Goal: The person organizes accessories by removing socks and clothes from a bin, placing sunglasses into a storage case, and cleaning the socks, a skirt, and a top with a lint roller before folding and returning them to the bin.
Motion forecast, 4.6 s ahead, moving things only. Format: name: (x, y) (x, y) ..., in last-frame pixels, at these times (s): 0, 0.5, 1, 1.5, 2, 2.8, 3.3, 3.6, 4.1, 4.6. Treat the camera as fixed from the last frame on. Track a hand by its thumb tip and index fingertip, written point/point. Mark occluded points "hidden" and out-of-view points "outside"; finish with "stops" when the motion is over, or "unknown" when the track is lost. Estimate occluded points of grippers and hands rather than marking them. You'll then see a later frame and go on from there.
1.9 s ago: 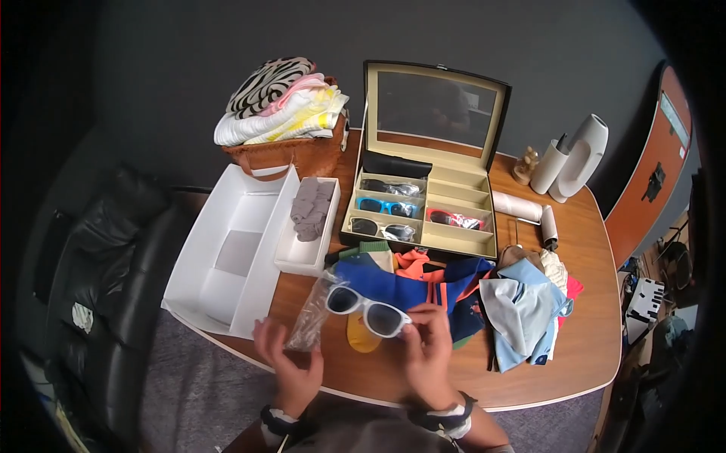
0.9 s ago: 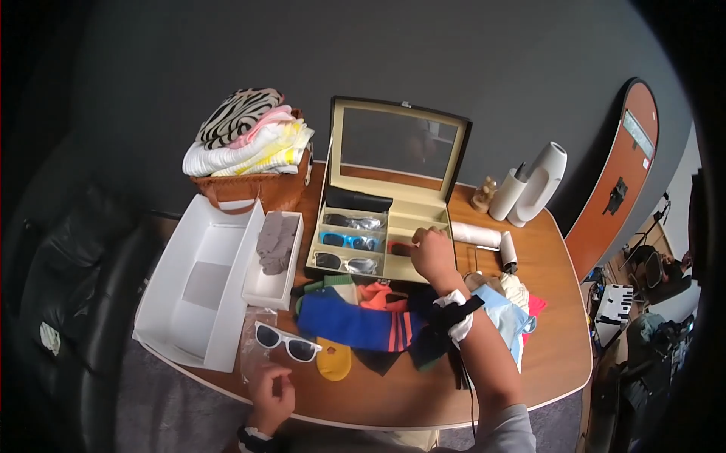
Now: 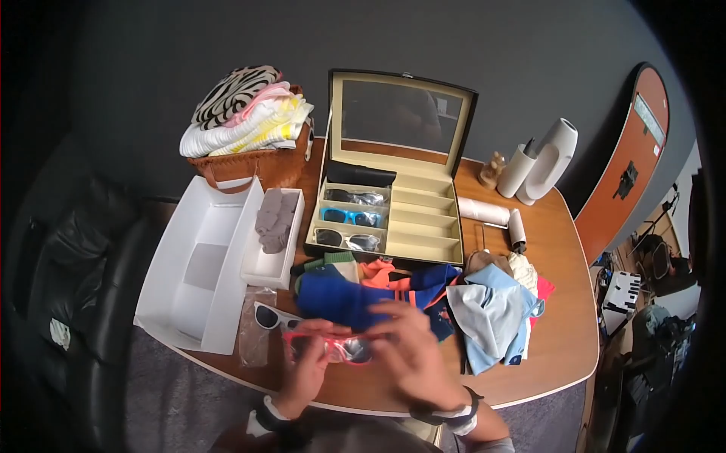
red sunglasses: (327, 347) (330, 351) (345, 356) (308, 305) (293, 311) stops
cream-framed sunglasses: (346, 240) (346, 240) (346, 240) (346, 240) (346, 240) (348, 213) (322, 356) (325, 351) (331, 357) (401, 322)
clear plastic sleeve: (338, 348) (342, 352) (321, 355) (280, 351) (282, 348) (305, 263) stops
clear plastic sleeve: (354, 241) (354, 241) (354, 241) (354, 241) (354, 241) (343, 210) (325, 356) (333, 354) (341, 359) (298, 306)
left hand: (318, 337)/(327, 324) (283, 334)/(311, 332) (270, 335)/(293, 336) (264, 353)/(246, 338) (273, 351)/(267, 341) (275, 356)/(271, 346) (315, 344)/(323, 327) (299, 333)/(318, 328) (305, 336)/(326, 335) (247, 307)/(257, 300)
right hand: (376, 348)/(375, 332) (384, 361)/(383, 345) (391, 352)/(392, 342) (343, 304)/(342, 296) (356, 280)/(345, 268) (359, 214)/(359, 211) (353, 353)/(347, 342) (381, 369)/(383, 361) (374, 369)/(375, 356) (441, 330)/(443, 326)

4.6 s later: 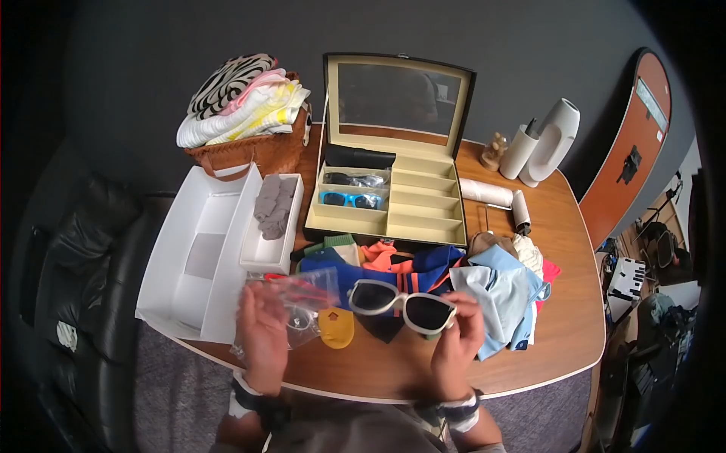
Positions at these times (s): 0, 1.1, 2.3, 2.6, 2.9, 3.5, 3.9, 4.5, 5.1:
cream-framed sunglasses: (402, 305) (355, 291) stops
blue sunglasses: (349, 200) (349, 200) (349, 200) (349, 200) (349, 200) (349, 200) (343, 199) (306, 323) (301, 327)
clear plastic sleeve: (297, 291) hidden (389, 255) (387, 255) (413, 266) stops
clear plastic sleeve: (357, 202) (357, 202) (357, 202) (357, 202) (357, 202) (357, 202) (347, 200) (316, 328) (314, 329)
left hand: (245, 293)/(256, 286) (316, 285)/(307, 265) (299, 340)/(297, 328) (296, 341)/(297, 336) (282, 340)/(281, 335) (286, 338)/(287, 337) (287, 340)/(289, 339) (293, 320)/(311, 304) (284, 321)/(295, 302)
right hand: (444, 312)/(446, 309) (317, 287)/(314, 266) (426, 265)/(418, 258) (404, 273)/(405, 269) (391, 209)/(393, 199) (368, 202)/(363, 192) (366, 198)/(363, 194) (355, 348)/(351, 319) (365, 343)/(365, 329)

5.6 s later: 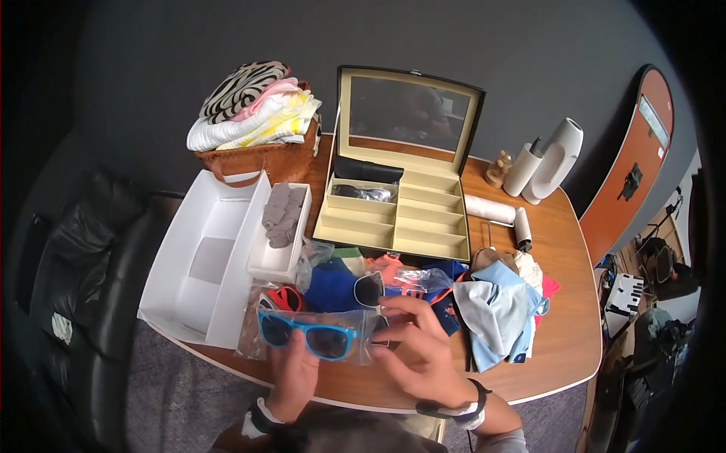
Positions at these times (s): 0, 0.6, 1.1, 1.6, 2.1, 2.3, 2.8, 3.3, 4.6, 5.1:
blue sunglasses: (306, 335) (310, 338) (312, 338) (355, 287) (330, 282) stops
black sunglasses: (362, 193) (362, 193) (362, 193) (362, 193) (362, 193) (362, 193) (362, 193) (362, 193) (355, 194) (312, 301)
clear plastic sleeve: (321, 336) (324, 341) (325, 342) (254, 307) (310, 310) (316, 324) (329, 241) (350, 249) stops
clear plastic sleeve: (370, 194) (370, 194) (370, 194) (370, 194) (370, 194) (370, 194) (370, 194) (370, 194) (360, 196) (318, 296)
left hand: (292, 331)/(297, 311) (291, 335)/(303, 315) (295, 335)/(311, 316) (230, 307)/(233, 297) (289, 313)/(292, 305) (322, 321)/(325, 316) (326, 327)/(329, 321) (309, 338)/(314, 330) (294, 344)/(300, 338) (334, 334)/(331, 300)
right hand: (378, 347)/(378, 336) (375, 342)/(379, 346) (364, 355)/(364, 338) (378, 309)/(388, 299) (350, 327)/(351, 298) (357, 331)/(352, 313) (344, 255)/(344, 252) (355, 206)/(351, 201) (365, 189)/(363, 189) (348, 291)/(347, 283)

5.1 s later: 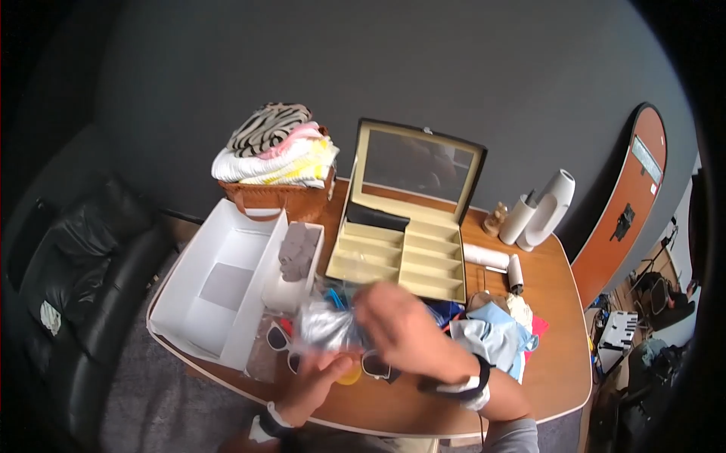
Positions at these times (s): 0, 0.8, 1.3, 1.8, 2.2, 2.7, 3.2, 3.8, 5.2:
black sunglasses: (331, 328) (343, 364) (356, 370) (438, 364) (454, 342) stops
black leather glasses pouch: (378, 217) (378, 217) (378, 217) (378, 217) (378, 217) (378, 217) (378, 217) (378, 217) (360, 304)
clear plastic sleeve: (329, 327) (347, 369) (355, 377) (325, 352) (348, 366) (431, 340) (378, 304) (378, 307) (390, 307)
left hand: (346, 359)/(344, 330) (338, 362)/(357, 347) (357, 368)/(373, 352) (289, 328)/(301, 328) (330, 346)/(330, 338) (383, 318)/(379, 284) (377, 320)/(367, 301) (383, 308)/(367, 299) (334, 355)/(352, 325)
right hand: (367, 321)/(368, 313) (399, 392)/(407, 380) (404, 389)/(409, 374) (470, 386)/(477, 375) (459, 376)/(468, 362) (468, 354)/(474, 347) (406, 309)/(406, 306) (405, 294)/(407, 296) (408, 314)/(405, 318)

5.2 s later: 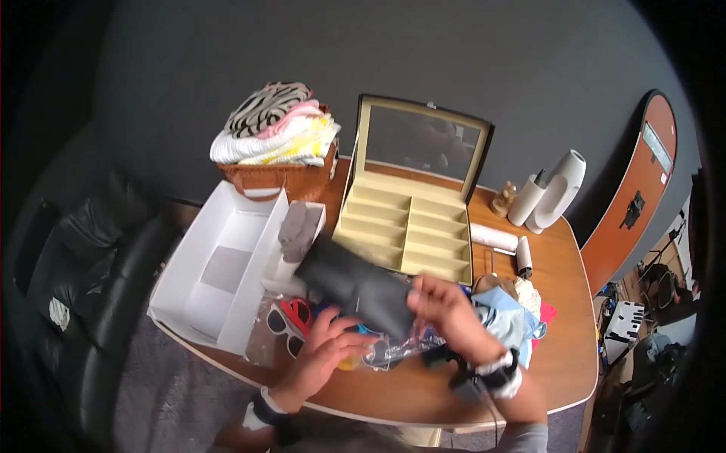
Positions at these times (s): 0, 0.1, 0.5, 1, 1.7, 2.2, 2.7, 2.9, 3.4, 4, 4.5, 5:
black leather glasses pouch: (357, 285) (355, 340) (375, 355) (375, 368) (386, 365) (389, 382) (337, 349) (321, 338) (302, 346) (230, 295) (292, 271) (289, 267)
pale yellow cleaning cloth: hidden hidden hidden hidden hidden (416, 393) (517, 360) (501, 372) (434, 400) (442, 363) (426, 372) (426, 372)
dark sunglasses in plastic wrap with label: hidden hidden hidden hidden hidden hidden (508, 358) (493, 370) (414, 380) (412, 386) stops
left hand: (329, 341)/(350, 308) (345, 352)/(358, 316) (377, 372)/(382, 354) (363, 358)/(370, 339) (359, 365)/(372, 344) (381, 377)/(391, 361) (320, 329)/(335, 321) (307, 321)/(320, 313) (294, 329)/(301, 310) (210, 292)/(193, 269) (295, 268)/(276, 239) (304, 293)/(300, 256)
right hand: (409, 297)/(406, 301) (401, 352)/(398, 346) (388, 392)/(399, 378) (461, 364)/(467, 362) (414, 382)/(416, 354) (416, 392)/(416, 381) (526, 354)/(527, 338) (512, 364)/(511, 349) (448, 395)/(445, 397) (465, 379)/(460, 367) (453, 380)/(460, 386) (454, 382)/(461, 384)

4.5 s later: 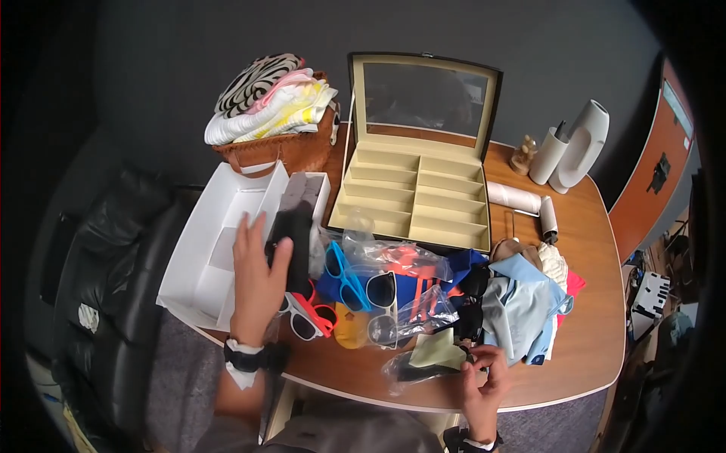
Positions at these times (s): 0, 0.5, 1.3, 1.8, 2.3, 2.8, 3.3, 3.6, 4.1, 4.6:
pale yellow cleaning cloth: (437, 351) (437, 351) (437, 351) (437, 351) (437, 351) (437, 351) (443, 354) (445, 366) (405, 373) (417, 379)
left hand: (284, 243)/(263, 215) (297, 269)/(287, 229) (342, 365)/(347, 364) (342, 363)/(333, 366) (342, 359)/(336, 360) (346, 361)/(340, 362) (350, 365)/(345, 362) (398, 391)/(404, 361) (398, 360)/(397, 363) (382, 356)/(377, 359)
right hand: (465, 363)/(472, 370) (467, 365)/(474, 368) (494, 363)/(492, 362) (489, 362)/(486, 360) (485, 362)/(483, 362) (480, 367)/(482, 364) (465, 369)/(471, 366) (464, 364)/(462, 365) (455, 359)/(451, 368) (480, 385)/(467, 385)

